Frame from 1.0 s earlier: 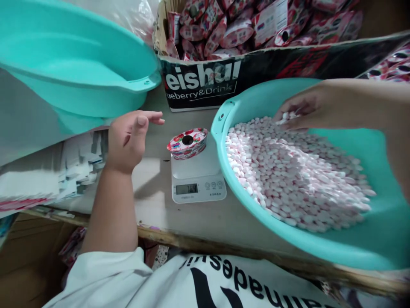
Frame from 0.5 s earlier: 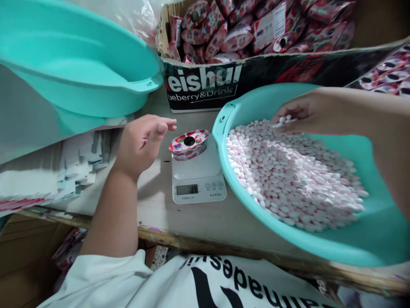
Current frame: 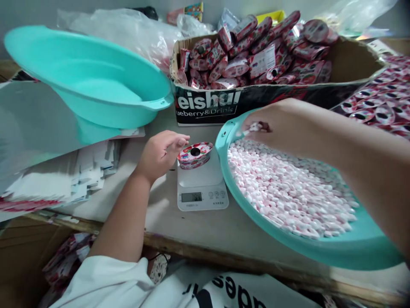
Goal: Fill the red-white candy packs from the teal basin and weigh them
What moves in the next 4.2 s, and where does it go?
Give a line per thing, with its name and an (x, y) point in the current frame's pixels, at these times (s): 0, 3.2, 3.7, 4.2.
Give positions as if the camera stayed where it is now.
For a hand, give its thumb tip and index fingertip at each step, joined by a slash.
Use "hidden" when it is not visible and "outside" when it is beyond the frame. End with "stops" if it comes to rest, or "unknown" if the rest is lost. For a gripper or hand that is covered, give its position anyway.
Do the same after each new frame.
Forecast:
left hand: (187, 140)/(191, 143) (177, 137)/(174, 137) (167, 137)/(169, 144) (165, 133)/(169, 136)

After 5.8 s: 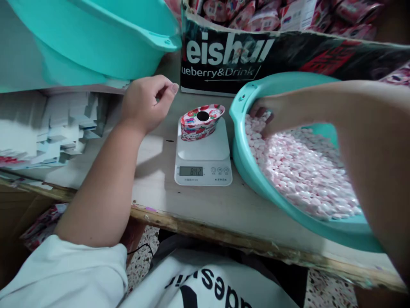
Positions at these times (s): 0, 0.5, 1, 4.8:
left hand: (179, 86)/(174, 95) (180, 84)/(172, 96) (179, 88)/(173, 99) (178, 94)/(174, 104)

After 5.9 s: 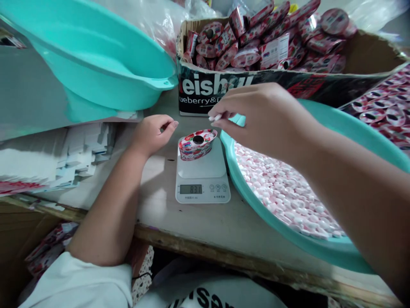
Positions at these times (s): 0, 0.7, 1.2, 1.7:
handful of pink-white candies: (215, 117) (198, 136) (201, 135) (230, 102)
right hand: (219, 120)/(212, 126) (203, 134)/(197, 142) (206, 130)/(200, 139) (229, 103)/(225, 115)

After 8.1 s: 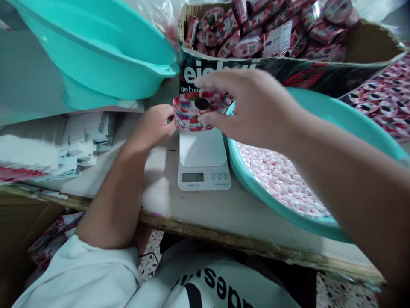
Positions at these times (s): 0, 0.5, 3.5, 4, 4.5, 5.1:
red-white oval candy pack: (200, 111) (194, 136) hidden hidden hidden hidden
red-white oval candy pack: hidden hidden hidden (311, 86) (306, 109) (278, 115)
right hand: (206, 114)/(193, 93) (196, 147)/(185, 121) (318, 173)/(304, 133) (277, 165)/(264, 137) unknown

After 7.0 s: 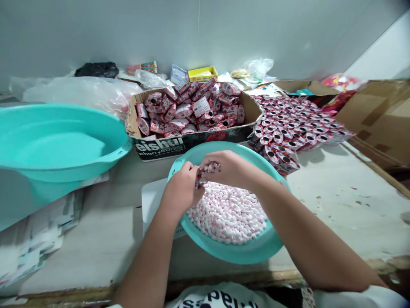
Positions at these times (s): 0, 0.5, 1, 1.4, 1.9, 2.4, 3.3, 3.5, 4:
left hand: (198, 184)/(200, 178) (198, 180)/(203, 165) (197, 182)/(202, 168) (197, 180)/(200, 170) (196, 179)/(202, 166) (198, 178)/(201, 165) (198, 177)/(200, 168) (198, 177)/(199, 169) (197, 177)/(197, 171)
right hand: (203, 175)/(202, 172) (216, 188)/(212, 174) (219, 183)/(217, 179) (203, 172)/(201, 163) (212, 162)/(207, 164) (205, 163)/(202, 165) (199, 169)/(198, 169) (201, 169)/(199, 167) (197, 170)/(194, 158)

